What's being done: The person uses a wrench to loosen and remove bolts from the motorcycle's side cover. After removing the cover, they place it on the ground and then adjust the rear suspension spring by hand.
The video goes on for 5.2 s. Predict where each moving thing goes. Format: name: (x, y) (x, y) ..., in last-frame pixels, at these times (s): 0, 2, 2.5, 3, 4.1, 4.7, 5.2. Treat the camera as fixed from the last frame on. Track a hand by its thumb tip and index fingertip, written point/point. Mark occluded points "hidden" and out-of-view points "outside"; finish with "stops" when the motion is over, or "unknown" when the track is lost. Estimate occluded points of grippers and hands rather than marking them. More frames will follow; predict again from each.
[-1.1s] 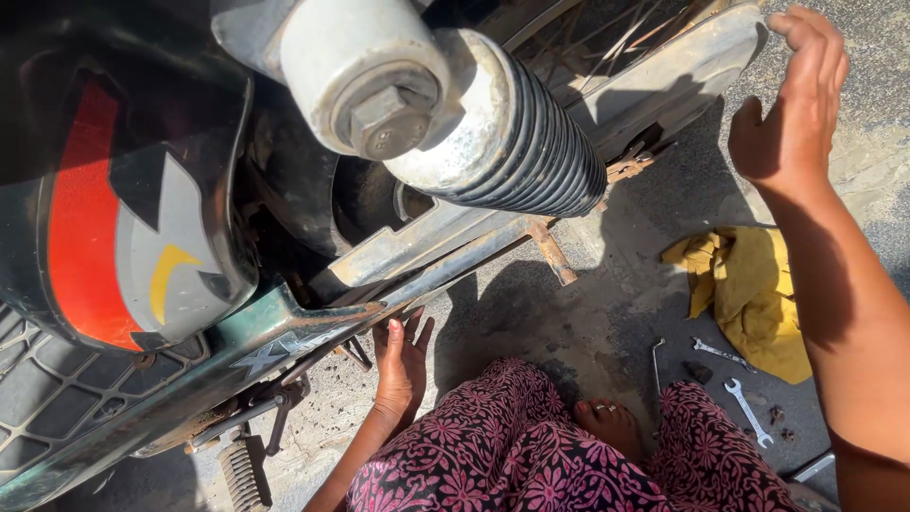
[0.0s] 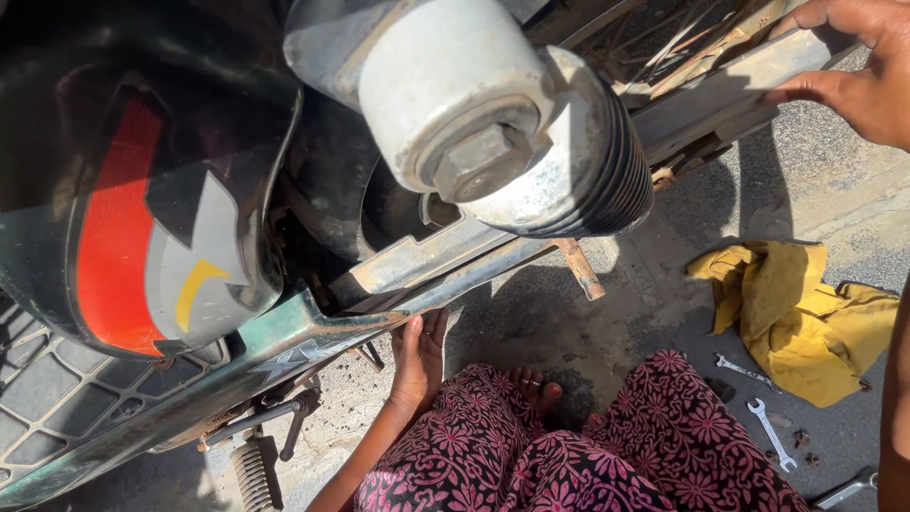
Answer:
silver upper chain cover: (647, 142) hidden hidden (564, 173) (560, 183) (555, 199) (555, 199)
rusty lower chain cover: hidden (452, 279) (509, 237) (523, 247) (516, 260) (526, 258) (523, 238)
left hand: (416, 320)/(418, 313) (418, 307)/(397, 292) (399, 307)/(376, 298) (389, 294)/(393, 290) (331, 307)/(337, 319) (333, 315)/(341, 324) (347, 309)/(350, 318)

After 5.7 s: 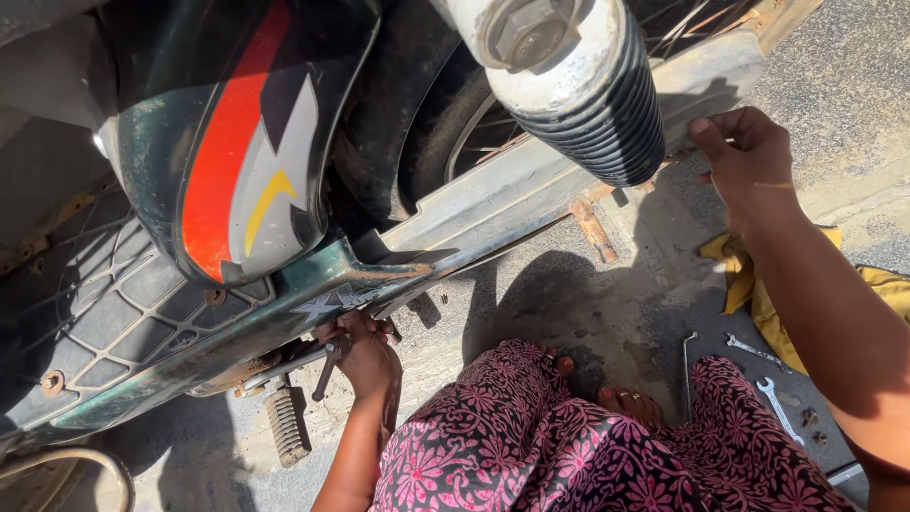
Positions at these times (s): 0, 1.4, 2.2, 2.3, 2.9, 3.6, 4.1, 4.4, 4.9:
silver upper chain cover: (569, 178) (569, 178) (569, 178) (569, 178) (569, 178) (569, 178) (584, 112) (619, 115) (629, 117)
rusty lower chain cover: (540, 232) hidden hidden hidden hidden hidden (573, 214) (580, 212) (580, 222)
left hand: (345, 309)/(344, 311) (446, 323)/(451, 318) (426, 298)/(427, 277) (412, 299)/(425, 276) (397, 293)/(420, 273) (579, 313)/(582, 272) (525, 191)/(511, 177) (547, 167)/(567, 110) (551, 173)/(574, 113)
right hand: (696, 124)/(705, 136) (672, 198)/(684, 188) (644, 196)/(651, 169) (638, 194)/(645, 168) (619, 189)/(631, 162) (603, 202)/(618, 161) (613, 200)/(634, 149) (617, 208)/(632, 150) (612, 178)/(627, 150)

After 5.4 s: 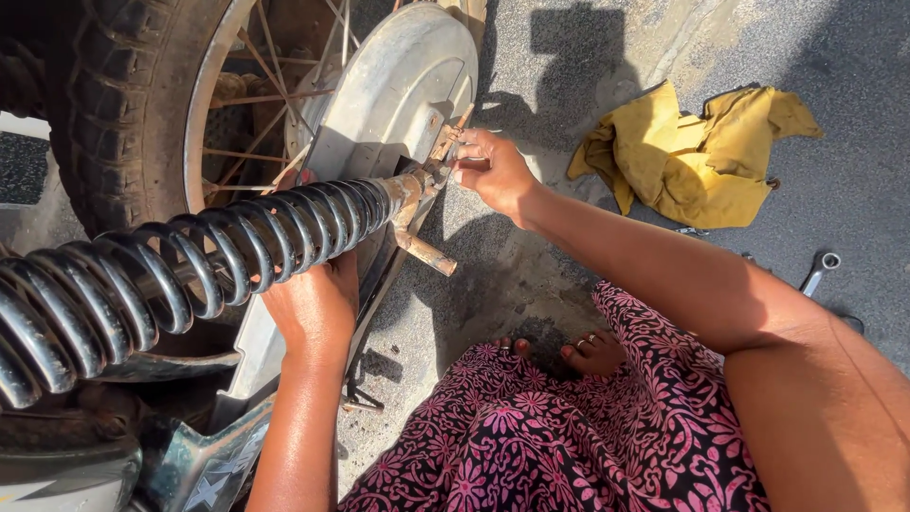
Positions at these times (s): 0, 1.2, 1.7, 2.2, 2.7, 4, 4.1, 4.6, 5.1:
silver upper chain cover: (355, 171) (327, 162) (342, 166) (334, 163) (322, 199) stops
rusty lower chain cover: (394, 270) (345, 302) stops
yellow cloth: (692, 154) (705, 106) (708, 144) stops
small rusty bolt: hidden hidden (729, 251) (729, 251) hidden (422, 164) stops
left hand: (342, 238)/(309, 186) (323, 232)/(278, 191) (330, 241)/(294, 211) (333, 240)/(281, 191) (318, 270)/(267, 224) (315, 277)/(255, 229) (316, 268)/(257, 224) (316, 267)/(253, 220) (310, 292)/(230, 256)
right hand: (458, 176)/(457, 139) (708, 154)/(697, 137) (774, 280)/(773, 267) (755, 303)/(754, 292) (726, 273)/(723, 258) (427, 183)/(437, 170) (424, 184)/(435, 171) (416, 184)/(423, 174) (420, 177)/(430, 168)

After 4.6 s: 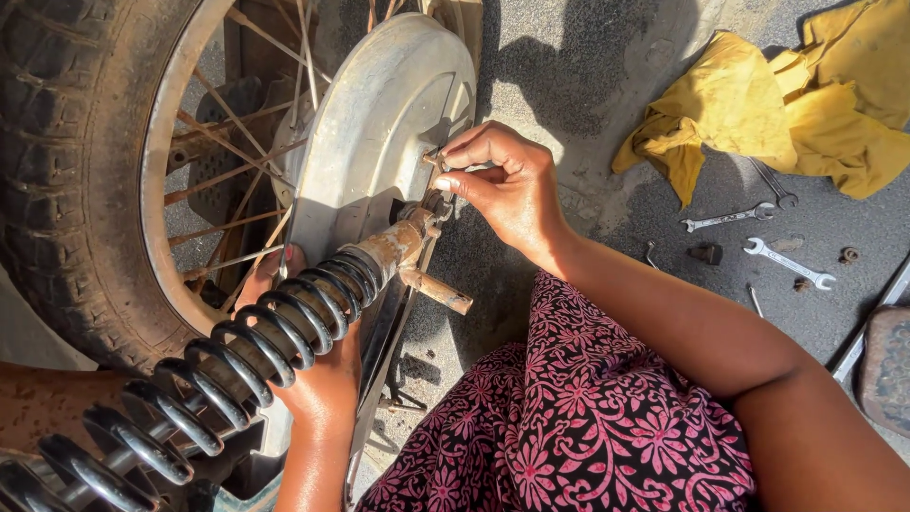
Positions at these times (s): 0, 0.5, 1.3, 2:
silver upper chain cover: (343, 213) (344, 208) (338, 211) (330, 180)
small rusty bolt: (435, 159) (441, 155) (435, 153) (892, 215)
left hand: (353, 296)/(277, 262) (351, 312)/(262, 299) (359, 300)/(277, 266) (359, 281)/(262, 276)
right hand: (443, 179)/(450, 167) (448, 172)/(458, 160) (437, 164)/(450, 153) (872, 212)/(896, 207)

